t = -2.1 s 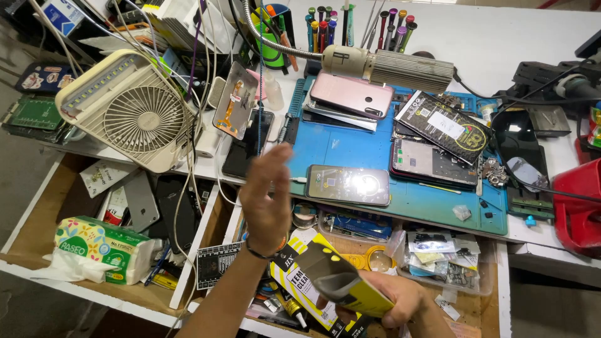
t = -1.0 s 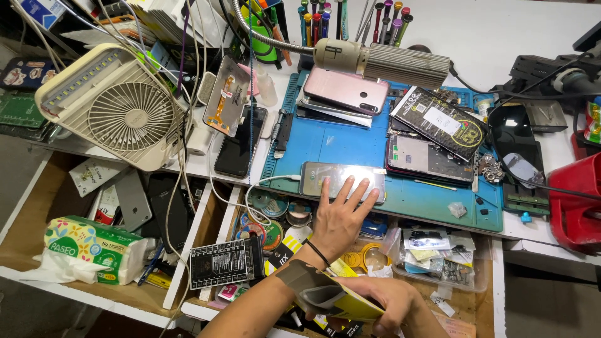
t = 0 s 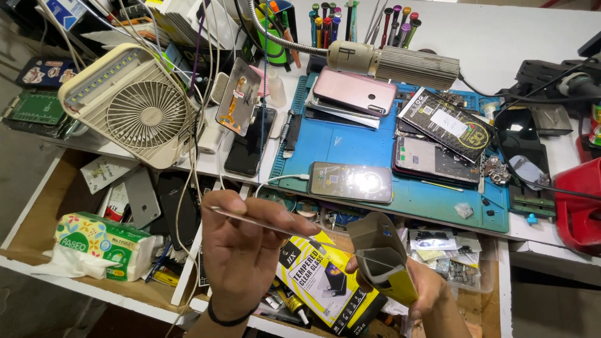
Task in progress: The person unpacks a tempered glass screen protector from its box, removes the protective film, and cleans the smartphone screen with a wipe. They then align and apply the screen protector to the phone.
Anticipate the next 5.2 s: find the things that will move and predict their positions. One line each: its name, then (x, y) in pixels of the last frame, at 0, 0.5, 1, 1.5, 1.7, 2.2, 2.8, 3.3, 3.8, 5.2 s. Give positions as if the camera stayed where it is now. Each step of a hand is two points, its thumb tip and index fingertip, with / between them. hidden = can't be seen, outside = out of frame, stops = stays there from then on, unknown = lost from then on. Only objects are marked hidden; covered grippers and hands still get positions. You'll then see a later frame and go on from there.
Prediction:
yellow tempered glass box: (385, 263) (382, 271) (378, 273) (388, 269) (378, 257) (377, 255) (368, 249) (386, 267) (417, 284) (412, 283)
clear glass screen protector: (268, 225) (309, 220) (332, 222) (345, 206) (240, 184) hidden hidden hidden hidden hidden
white paper sleeve: hidden hidden hidden hidden hidden hidden (345, 224) (372, 260) (365, 265) (349, 279)
left hand: (251, 222)/(245, 212) (283, 212)/(282, 204) (288, 211)/(285, 196) (303, 200)/(301, 183) (229, 177)/(214, 144) (363, 256)/(368, 228) (331, 220)/(321, 225) (365, 287)/(353, 289) (369, 291)/(368, 283) (344, 297)/(334, 289)
right hand: (411, 311)/(358, 261) (408, 319)/(357, 262) (408, 324)/(350, 262) (415, 306)/(349, 259) (407, 292)/(350, 254) (397, 295)/(357, 238) (386, 270)/(363, 229) (397, 259)/(378, 222) (396, 317)/(390, 261) (355, 290)/(361, 276)

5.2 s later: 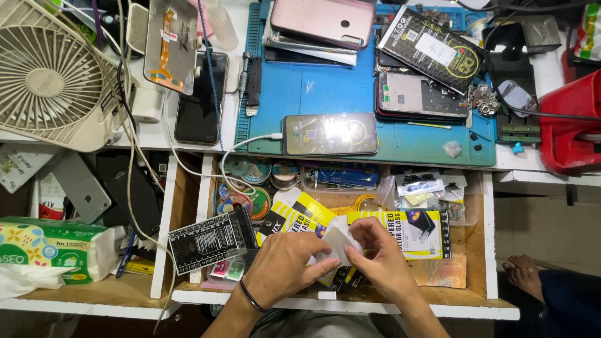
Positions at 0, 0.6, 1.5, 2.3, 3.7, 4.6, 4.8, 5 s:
yellow tempered glass box: (404, 235) (404, 235) (404, 235) (404, 237) (410, 278) (389, 278) stops
clear glass screen protector: hidden (248, 201) (292, 251) (313, 241) hidden hidden hidden hidden
left hand: (336, 262)/(324, 255) (247, 210)/(240, 166) (286, 270)/(271, 271) (300, 246)/(306, 236) (341, 249)/(337, 206) (371, 245)/(375, 228) (377, 243)/(378, 223) (372, 237)/(374, 223)
right hand: (344, 249)/(350, 235) (344, 248)/(332, 229) (336, 252)/(334, 212) (353, 255)/(366, 213) (448, 246)/(367, 217) (414, 217)/(360, 220) (413, 216)/(361, 219) (410, 216)/(358, 213)

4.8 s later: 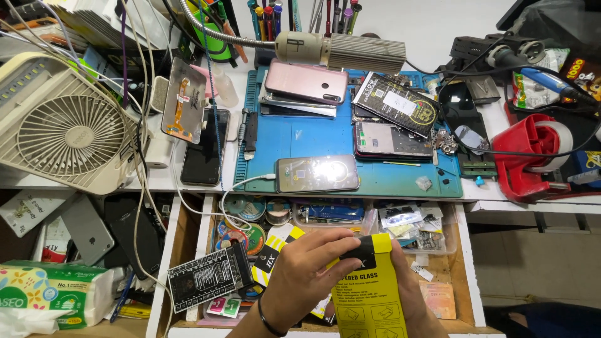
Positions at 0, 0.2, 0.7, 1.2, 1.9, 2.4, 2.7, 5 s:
yellow tempered glass box: (368, 291) (365, 291) (365, 295) (363, 313) (398, 246) (385, 253) stops
yellow tempered glass box: (282, 253) (282, 253) (282, 253) (282, 253) (311, 271) (314, 270) (316, 269) (354, 303)
left hand: (357, 261)/(357, 243) (353, 256)/(352, 242) (351, 267)/(354, 232) (353, 300)/(360, 285) (305, 281)/(295, 224) (291, 270)/(291, 258) (304, 272)/(295, 266) (342, 266)/(347, 250)
right hand: (392, 241)/(347, 246) (389, 240)/(343, 240) (389, 249)/(344, 255) (377, 267)/(340, 287) (367, 254)/(380, 212) (336, 299)/(336, 242) (404, 283)/(400, 267) (389, 284)/(357, 273)

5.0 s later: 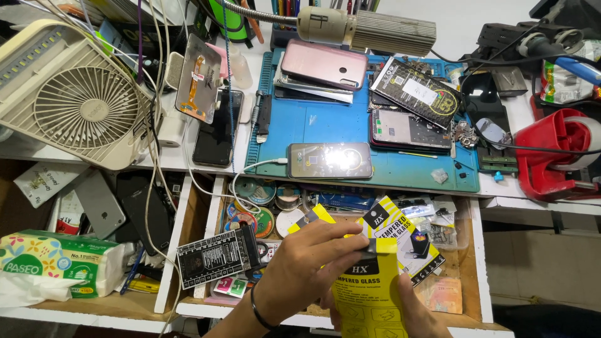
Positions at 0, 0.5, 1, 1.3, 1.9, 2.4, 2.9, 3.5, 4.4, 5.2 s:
yellow tempered glass box: (366, 291) (358, 285) (360, 304) (354, 303) (359, 300) (338, 306) (358, 309) (358, 311) (367, 319) (368, 325)
white paper sleeve: hidden hidden (365, 275) (358, 275) (357, 276) (348, 275) (352, 279) (345, 281) (342, 273) (348, 261)
left hand: (357, 253)/(364, 237) (349, 297)/(346, 289) (350, 277)/(350, 281) (347, 275)/(347, 276) (345, 276)/(342, 276) (337, 269)/(336, 270) (349, 274)/(350, 275) (342, 265)/(336, 262) (332, 243)/(335, 244) (319, 218)/(323, 223)
right hand: (400, 275)/(366, 263) (379, 329)/(350, 235) (378, 311)/(343, 293) (368, 275)/(351, 260) (369, 280)/(367, 286) (363, 279)/(358, 286) (356, 281)/(334, 264) (364, 281)/(349, 269) (359, 294)/(335, 279) (361, 295)/(332, 276)

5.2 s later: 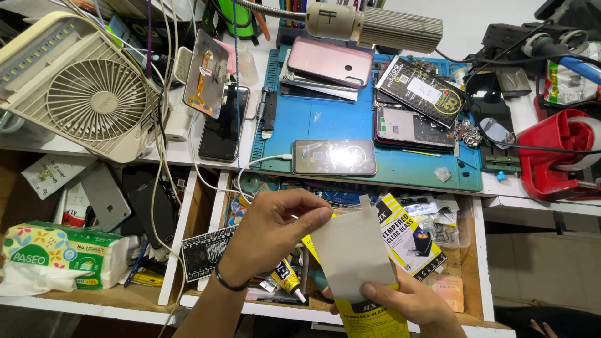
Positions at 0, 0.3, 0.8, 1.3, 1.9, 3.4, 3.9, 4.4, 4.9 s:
yellow tempered glass box: (374, 317) (372, 316) (374, 315) (376, 304) (371, 291) (374, 271) (374, 276) (429, 225) (410, 246)
yellow tempered glass box: (315, 239) (315, 239) (315, 239) (315, 239) (315, 239) (315, 239) (315, 239) (315, 239) (338, 222)
white paper sleeve: (353, 255) (350, 251) (352, 252) (369, 268) hidden hidden hidden hidden hidden
clear glass screen protector: (349, 207) (340, 196) (330, 182) hidden hidden hidden hidden hidden hidden
left hand: (327, 211)/(331, 215) (319, 196)/(321, 197) (298, 174)/(305, 173) (355, 251)/(351, 257) (355, 240)/(360, 234) (358, 239)/(363, 229) (356, 247)/(364, 233) (329, 245)/(325, 197) (317, 223)/(319, 185)
right hand: (367, 288)/(338, 270) (365, 285)/(337, 267) (370, 282)/(340, 263) (408, 249)/(346, 238) (402, 264)/(355, 240) (374, 259)/(357, 209) (374, 260)/(357, 212) (412, 242)/(441, 192) (372, 263)/(399, 200)

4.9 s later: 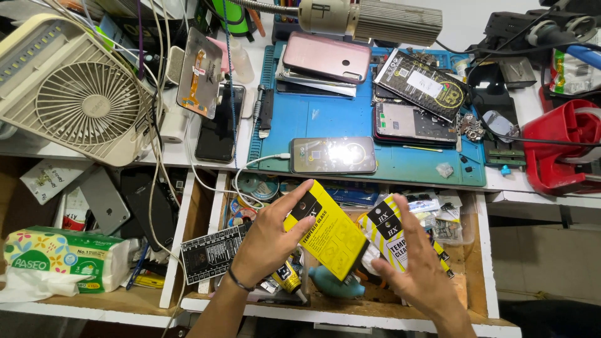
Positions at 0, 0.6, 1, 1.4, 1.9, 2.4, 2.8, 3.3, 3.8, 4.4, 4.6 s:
yellow tempered glass box: (329, 230) (336, 242) (341, 240) (354, 243) (377, 272) (366, 246) (369, 244) (368, 238) (373, 241) (462, 235) (460, 233)
white paper sleeve: hidden hidden hidden hidden hidden (350, 234) (349, 223) (334, 206) (346, 203) (504, 226) (498, 225)
clear glass screen protector: hidden hidden hidden hidden hidden hidden (322, 217) (292, 182) (212, 148) (330, 159) (333, 156)
left hand: (314, 222)/(315, 183) (309, 232)/(325, 188) (320, 231)/(336, 183) (339, 245)/(348, 197) (377, 305)/(377, 233) (352, 264)/(349, 247) (319, 225)/(316, 235) (285, 198)/(280, 177) (214, 163)/(184, 137) (336, 182)/(356, 169) (339, 180)/(357, 162)
right hand: (370, 262)/(398, 197) (338, 277)/(361, 216) (333, 285)/(362, 215) (347, 277)/(380, 211) (353, 274)/(393, 226) (354, 260)/(389, 226) (353, 264)/(395, 221) (356, 265)/(379, 213) (362, 263)/(385, 213) (423, 250)/(453, 228) (419, 252)/(447, 227)

